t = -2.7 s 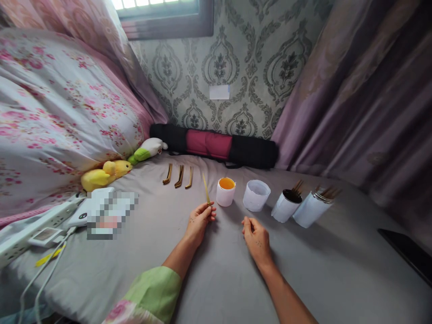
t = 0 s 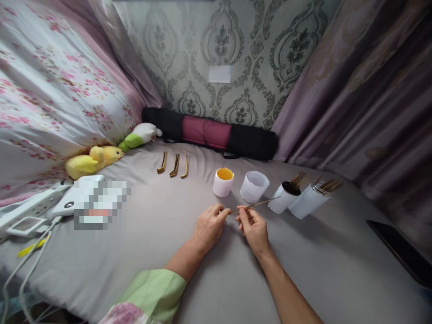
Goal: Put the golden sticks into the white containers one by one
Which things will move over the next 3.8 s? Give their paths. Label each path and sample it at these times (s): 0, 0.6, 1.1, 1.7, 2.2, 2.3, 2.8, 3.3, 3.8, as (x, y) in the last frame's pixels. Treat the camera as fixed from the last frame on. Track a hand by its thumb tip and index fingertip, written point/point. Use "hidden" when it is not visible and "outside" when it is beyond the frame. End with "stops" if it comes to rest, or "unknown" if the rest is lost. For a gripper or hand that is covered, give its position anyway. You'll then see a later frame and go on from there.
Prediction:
straight golden stick: (255, 204) (255, 206) (255, 207) (256, 208) (257, 208) (257, 207) (255, 208) (252, 211) (250, 212)
left hand: (223, 218)/(233, 212) (222, 217)/(232, 210) (224, 212)/(230, 209) (228, 209)/(230, 211) (231, 212)/(235, 216) stops
right hand: (242, 211)/(237, 209) (242, 210)/(237, 209) (245, 210)/(241, 209) (246, 210)/(242, 209) (245, 210)/(242, 209) (245, 210)/(242, 210) (247, 211)/(243, 210) (256, 208)/(250, 208) (272, 207)/(263, 207)

